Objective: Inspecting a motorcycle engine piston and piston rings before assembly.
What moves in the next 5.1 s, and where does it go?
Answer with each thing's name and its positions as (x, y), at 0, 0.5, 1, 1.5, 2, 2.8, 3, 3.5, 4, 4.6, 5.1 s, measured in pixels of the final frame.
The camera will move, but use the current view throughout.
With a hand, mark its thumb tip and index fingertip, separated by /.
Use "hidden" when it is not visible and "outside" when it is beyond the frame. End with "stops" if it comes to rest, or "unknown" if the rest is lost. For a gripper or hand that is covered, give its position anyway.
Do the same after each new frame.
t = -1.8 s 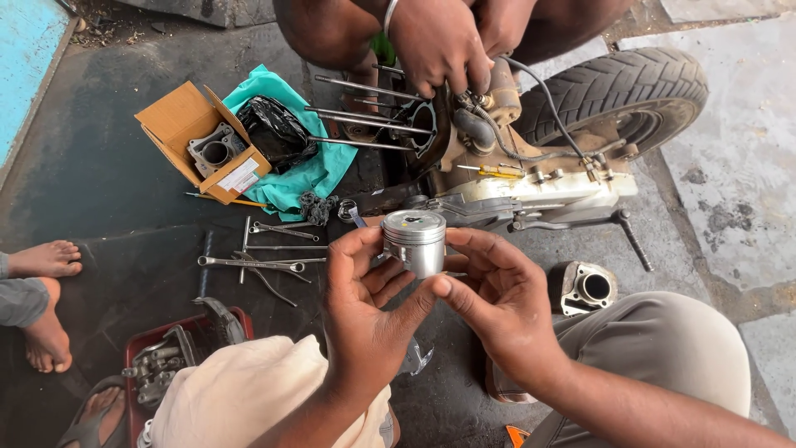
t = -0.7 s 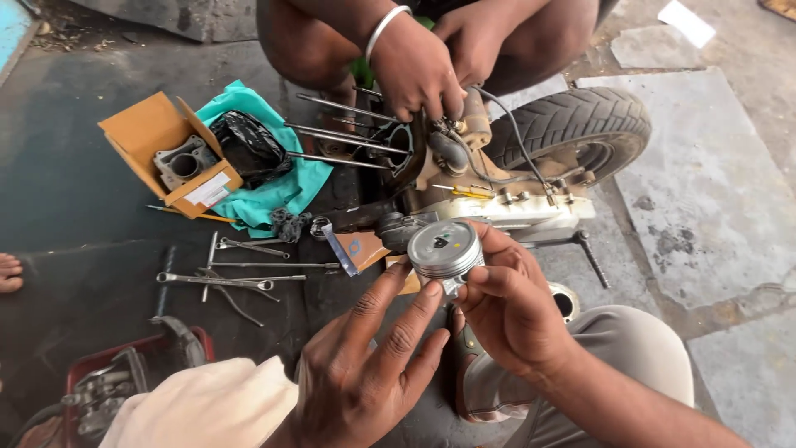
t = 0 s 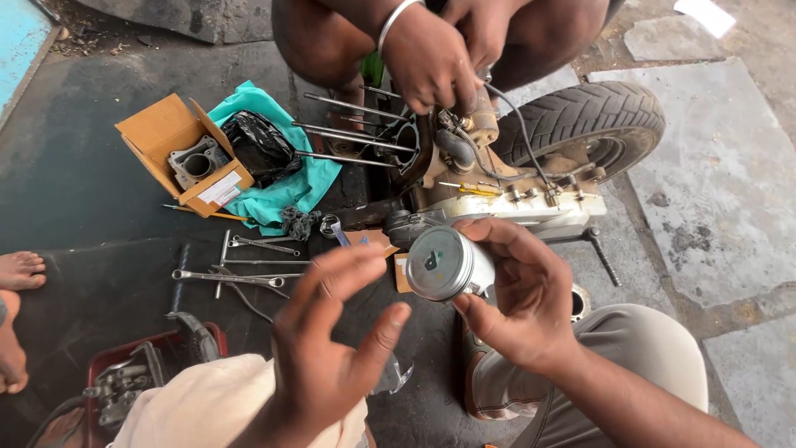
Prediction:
silver engine piston: (450, 265) (432, 307) (422, 325) (418, 335) (416, 336) (416, 334) (418, 333) (423, 321) (425, 260) (390, 287) (239, 438)
left hand: (407, 307)/(377, 261) (419, 357)/(407, 282) (409, 362)/(374, 302) (412, 366)/(368, 304) (418, 368)/(371, 305) (416, 366)/(373, 302) (418, 367)/(374, 301) (420, 380)/(381, 267) (388, 268)/(392, 236) (343, 304)/(340, 253) outside/(181, 417)
right hand: (461, 300)/(464, 232) (435, 335)/(445, 273) (430, 346)/(437, 297) (429, 355)/(431, 303) (426, 359)/(428, 304) (426, 356)/(430, 303) (424, 356)/(430, 303) (429, 345)/(438, 295) (443, 284)/(442, 225) (400, 321)/(405, 253) outside/(253, 398)

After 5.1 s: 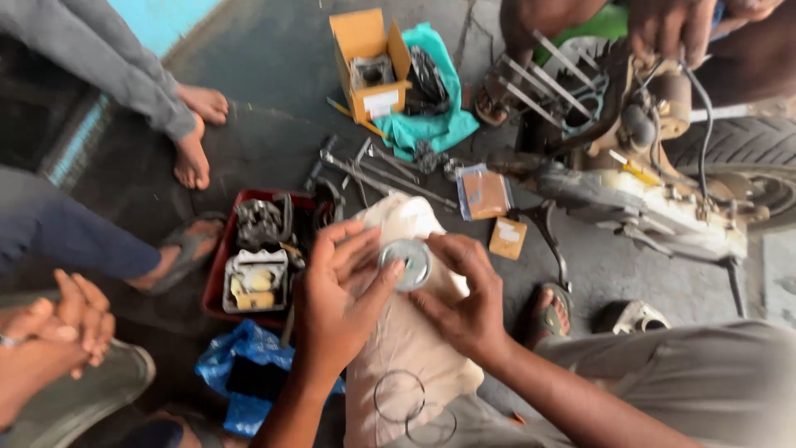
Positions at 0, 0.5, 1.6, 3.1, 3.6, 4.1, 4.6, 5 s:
silver engine piston: (405, 265) (413, 271) (415, 278) (415, 278) (417, 273) (420, 267) (428, 260) (417, 250)
thin dark piston ring: (399, 397) (399, 397) (399, 397) (427, 368) (472, 326) (480, 305) (462, 265) (478, 266)
left hand: (400, 271)/(366, 228) (414, 278)/(373, 232) (399, 391)/(390, 375) (411, 359)/(399, 348) (415, 266)/(407, 223) (421, 272)/(385, 232) (419, 259)/(368, 212) (413, 235)/(380, 220)
right hand: (407, 292)/(429, 238) (414, 297)/(446, 244) (454, 408)/(454, 400) (438, 364)/(434, 352) (500, 320)/(492, 320) (508, 293)/(499, 297) (484, 246)/(477, 251) (502, 249)/(492, 257)

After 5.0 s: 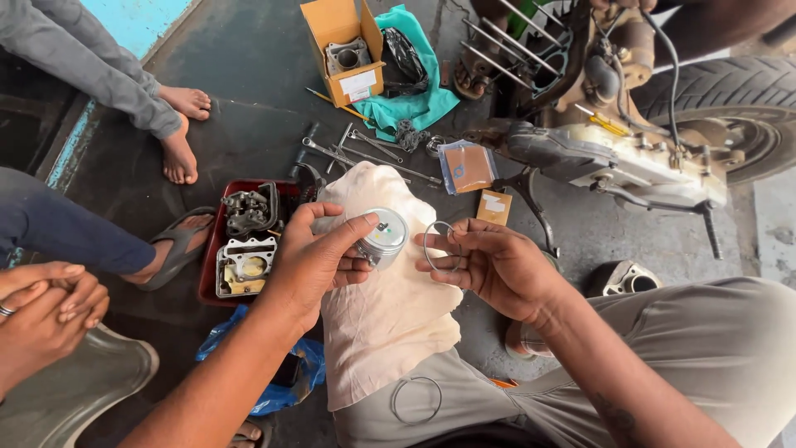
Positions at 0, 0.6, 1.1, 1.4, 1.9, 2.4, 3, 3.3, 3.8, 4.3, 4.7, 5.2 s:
thin dark piston ring: (442, 248) (408, 240) (391, 240) (385, 238) stops
left hand: (368, 221)/(342, 211) (383, 226)/(357, 198) (376, 260)/(339, 216) (386, 277)/(376, 247) (375, 268)/(359, 237) (379, 268)/(355, 235) (378, 269)/(362, 227) (379, 269)/(362, 226) stops
right hand: (466, 228)/(455, 237) (434, 228)/(429, 230) (416, 232)/(414, 232) (408, 228)/(407, 227) (405, 230)/(402, 220) (406, 234)/(401, 218) (397, 274)/(398, 218) (395, 272)/(401, 218) (395, 271)/(400, 219) (399, 274)/(402, 218) stops

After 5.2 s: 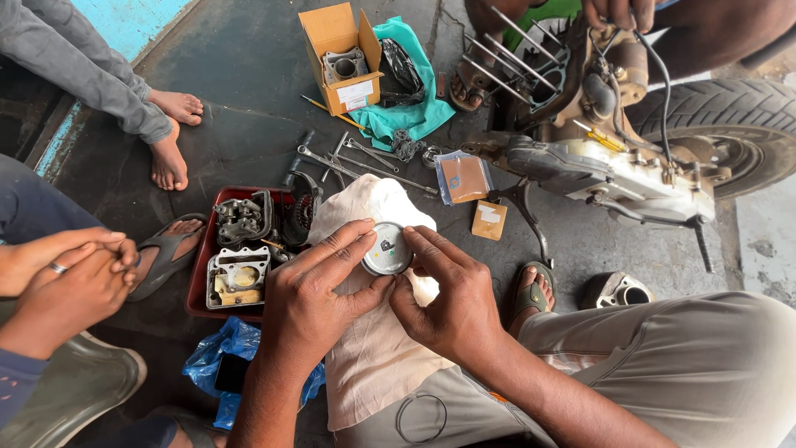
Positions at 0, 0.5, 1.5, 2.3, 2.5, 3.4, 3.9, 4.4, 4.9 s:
left hand: (387, 279)/(372, 235) (387, 283)/(373, 241) (389, 284)/(371, 252) (391, 283)/(355, 284) (390, 283)/(355, 279) (398, 283)/(365, 256) (397, 287)/(375, 238) (400, 289)/(384, 243) (405, 300)/(386, 247)

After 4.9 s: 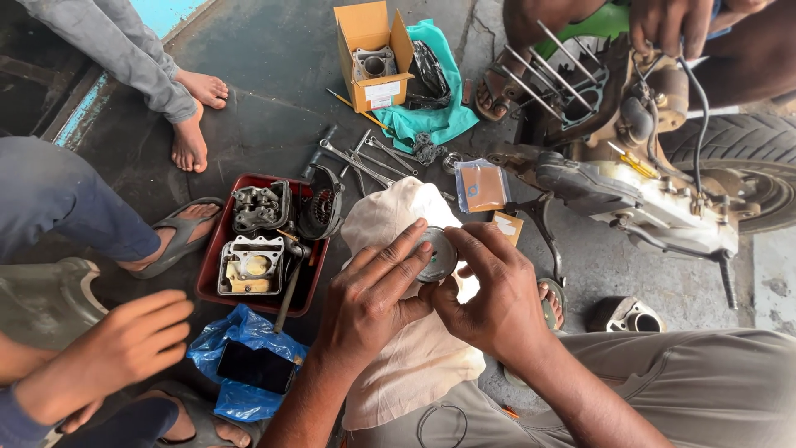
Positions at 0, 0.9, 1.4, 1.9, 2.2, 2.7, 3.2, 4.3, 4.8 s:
silver engine piston: (433, 254) (432, 251) (433, 249) (433, 251) (433, 249) (431, 247) (463, 247) (614, 249) (646, 236)
thin dark piston ring: (433, 255) (432, 253) (432, 250) (433, 252) (433, 250) (431, 247) (458, 234) (611, 243) (646, 230)
left hand: (439, 301)/(426, 246) (441, 297)/(427, 246) (446, 291)/(427, 241) (433, 288)/(427, 240) (430, 283)/(427, 241) (429, 283)/(426, 241) (449, 264)/(441, 221) (590, 264)/(593, 222) (630, 254)/(637, 235)
right hand: (442, 282)/(445, 230) (439, 281)/(451, 230) (445, 276)/(452, 225) (450, 281)/(451, 228) (453, 277)/(452, 226) (455, 270)/(447, 226) (452, 298)/(490, 238) (635, 274)/(607, 227) (676, 248)/(623, 217)

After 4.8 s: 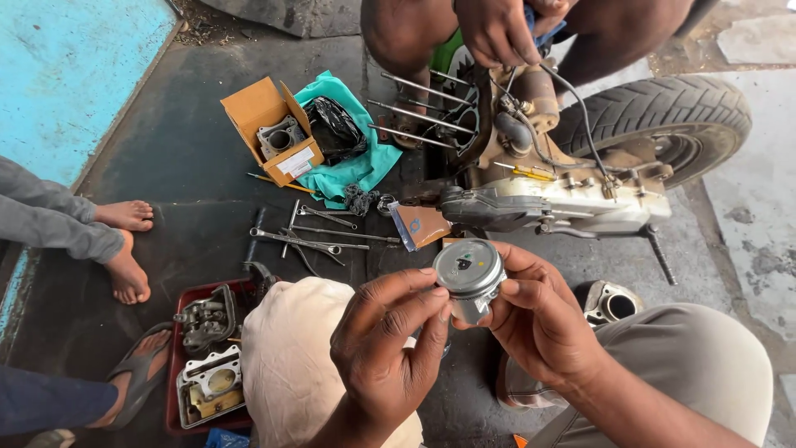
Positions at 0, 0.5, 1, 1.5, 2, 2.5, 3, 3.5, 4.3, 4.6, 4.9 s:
silver engine piston: (470, 276) (410, 319) (279, 359) (277, 358) (282, 356) (282, 354) (279, 355) (277, 351) (333, 352) (387, 338) (411, 336)
thin dark piston ring: (469, 270) (408, 314) (279, 359) (277, 358) (282, 356) (282, 354) (279, 355) (277, 351) (331, 353) (377, 338) (400, 337)
left hand: (450, 305)/(440, 290) (389, 354)/(364, 325) (279, 393)/(245, 355) (287, 388)/(263, 358) (296, 387)/(277, 364) (313, 386)/(280, 366) (311, 385)/(276, 362) (287, 382)/(265, 358) (329, 389)/(302, 359) (369, 372)/(343, 308) (411, 367)/(403, 308)
right hand: (505, 278)/(465, 251) (416, 363)/(422, 273) (310, 389)/(307, 339) (300, 378)/(283, 333) (303, 382)/(282, 327) (304, 382)/(279, 325) (300, 383)/(279, 330) (288, 385)/(282, 315) (346, 386)/(351, 315) (395, 375)/(397, 305) (418, 366)/(419, 299)

